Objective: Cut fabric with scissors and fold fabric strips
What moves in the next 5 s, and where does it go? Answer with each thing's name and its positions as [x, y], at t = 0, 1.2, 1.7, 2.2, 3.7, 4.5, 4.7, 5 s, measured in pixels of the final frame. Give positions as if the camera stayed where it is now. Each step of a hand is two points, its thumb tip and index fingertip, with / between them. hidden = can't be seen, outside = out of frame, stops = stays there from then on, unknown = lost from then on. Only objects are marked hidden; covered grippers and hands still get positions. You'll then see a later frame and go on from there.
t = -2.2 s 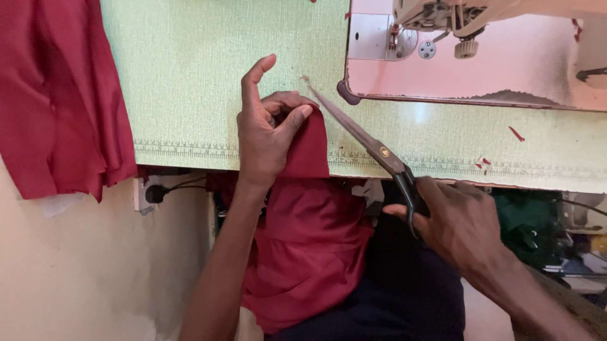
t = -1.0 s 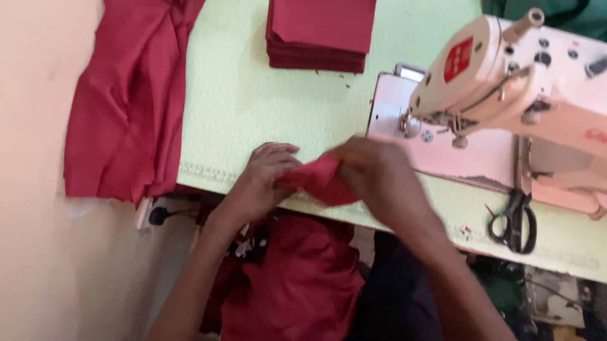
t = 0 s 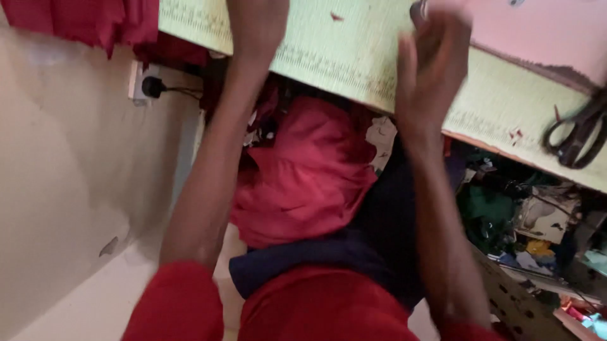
red fabric strip: hidden hidden hidden [317, 171] [350, 130] [368, 99] [369, 107] [363, 114]
right hand: [407, 33]/[422, 30] [335, 144]/[346, 122] [334, 147]/[332, 140] [321, 167]/[324, 162] [407, 237]/[400, 223] [385, 251]/[381, 217] [391, 272]/[382, 229] [391, 182]/[390, 147]

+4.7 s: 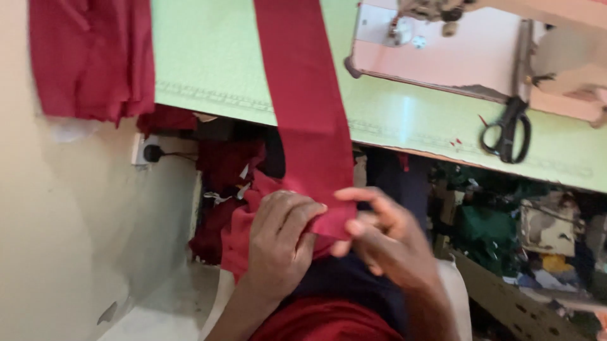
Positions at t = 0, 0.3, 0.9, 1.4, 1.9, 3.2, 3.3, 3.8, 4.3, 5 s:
red fabric strip: [307, 104] [304, 108] [301, 100] [301, 102] [309, 91] [294, 80] [294, 81] [291, 84] [293, 85] [368, 99]
left hand: [303, 228]/[321, 206] [331, 208]/[331, 194] [313, 31]/[307, 29] [317, 31]/[302, 33] [334, 69]/[330, 19] [244, 93]/[251, 86] [243, 95]/[250, 88] [230, 92]/[248, 89] [245, 107]/[242, 98] [330, 121]/[327, 130]
right hand: [349, 222]/[341, 196] [347, 166]/[339, 138] [325, 156]/[338, 163] [326, 156]/[340, 168] [287, 180]/[307, 136] [373, 123]/[353, 115] [374, 123]/[352, 114] [372, 128]/[351, 116] [371, 122]/[352, 116] [484, 137]/[475, 127]

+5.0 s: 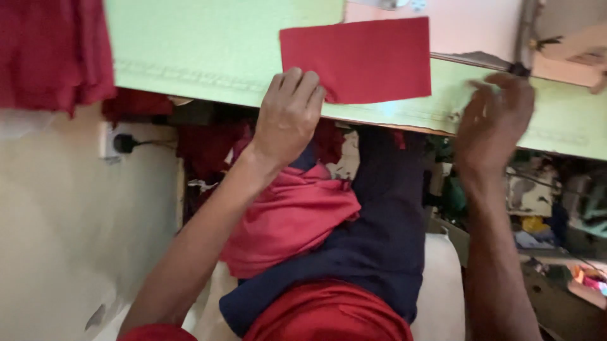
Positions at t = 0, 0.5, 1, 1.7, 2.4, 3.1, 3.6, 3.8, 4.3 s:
black-handled tailor's scissors: [525, 52] [478, 132] [356, 171] [348, 150] [318, 112] [410, 159] [408, 172] [396, 177] [375, 141]
red fabric strip: [357, 62] [366, 55] [371, 60] [369, 55] [360, 61] [403, 60] [291, 30] [283, 39] [304, 55]
left hand: [316, 88]/[314, 99] [329, 90]/[324, 95] [339, 99]/[336, 91] [324, 92]/[322, 90] [317, 98]/[316, 97] [387, 61]/[411, 25] [298, 49]/[266, 1] [318, 56]/[293, 4] [339, 81]/[324, 27]
right hand: [478, 101]/[468, 91] [446, 176]/[443, 178] [366, 227]/[363, 239] [359, 214]/[367, 230] [346, 175]/[346, 196] [403, 208]/[394, 225] [400, 224]/[393, 242] [409, 231]/[396, 254] [370, 217]/[374, 228]

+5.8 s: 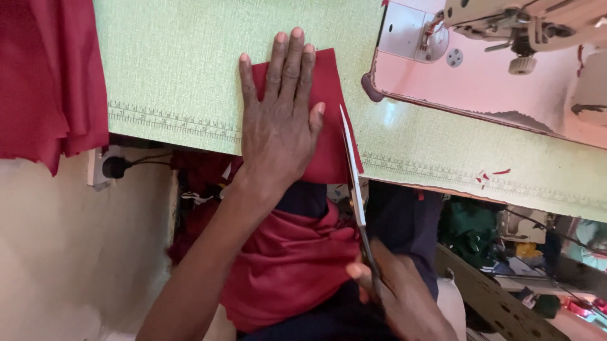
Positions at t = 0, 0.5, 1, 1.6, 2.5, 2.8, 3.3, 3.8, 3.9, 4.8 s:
black-handled tailor's scissors: [358, 201] [350, 196] [351, 183] [429, 224] [429, 160] [523, 164] outside stops
red fabric strip: [305, 118] [308, 140] [309, 144] [301, 122] [325, 130] [304, 103] [286, 85] [296, 33] outside hidden
left hand: [322, 100]/[310, 44] [322, 126]/[314, 70] [323, 135]/[317, 79] [318, 67]/[320, 61] [338, 91]/[313, 35] [329, 26]/outside [276, 145]/[276, 128] [248, 77]/[243, 40] outside [266, 214]/[267, 205]
right hand: [349, 263]/[362, 279] [340, 266]/[356, 283] [334, 236]/[350, 256] [387, 259]/[383, 276] [382, 215]/[418, 212] [471, 192]/[470, 200] [383, 172]/[396, 158] outside outside [340, 223]/[344, 210]

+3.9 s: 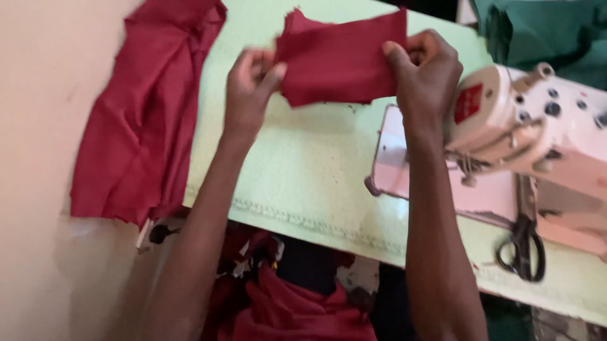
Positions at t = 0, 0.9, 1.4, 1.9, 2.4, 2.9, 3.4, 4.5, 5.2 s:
red fabric strip: hidden [319, 276] [337, 312] [366, 296] [347, 284] [343, 206] [342, 197] [334, 181] [339, 166]
left hand: [287, 71]/[280, 63] [294, 263]/[295, 256] [314, 302]/[313, 291] [408, 190]/[416, 171] [308, 197]/[294, 203] [366, 152]/[354, 116] [365, 319]/[364, 275] [339, 123]/[335, 120] [364, 161]/[356, 123]
right hand: [388, 49]/[394, 62] [354, 283]/[358, 271] [353, 311]/[356, 304] [375, 314]/[376, 318] outside [371, 318]/[373, 322] [374, 297]/[370, 269] [360, 227]/[373, 218] [359, 240]/[369, 212]

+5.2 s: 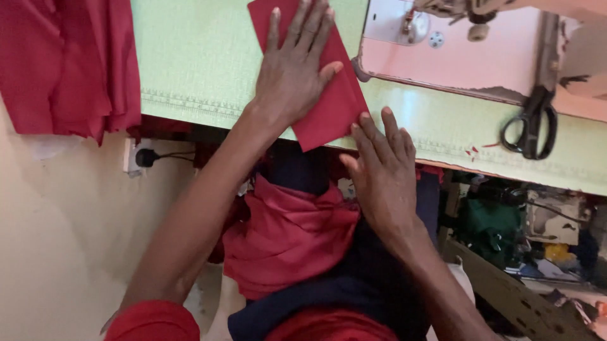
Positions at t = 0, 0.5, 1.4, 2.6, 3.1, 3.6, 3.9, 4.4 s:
black-handled tailor's scissors: [543, 87] [543, 87] [543, 87] [530, 110] [380, 215] [352, 183] [348, 177] [336, 161]
red fabric strip: [311, 74] [295, 75] [278, 83] [377, 90] [376, 90] [371, 92] stops
left hand: [342, 64]/[329, 12] [261, 74]/[247, 46] [219, 97]/[235, 95] [341, 114]/[337, 115] [340, 121]/[334, 123] [334, 118]/[327, 117] [334, 120]/[324, 122] [333, 121]/[323, 122]
right hand: [341, 159]/[349, 126] [375, 120]/[356, 108] [366, 119]/[345, 116] [504, 150]/[525, 145] [391, 270]/[383, 278] [359, 244]/[360, 246] [352, 239]/[358, 243] [350, 219]/[353, 232]

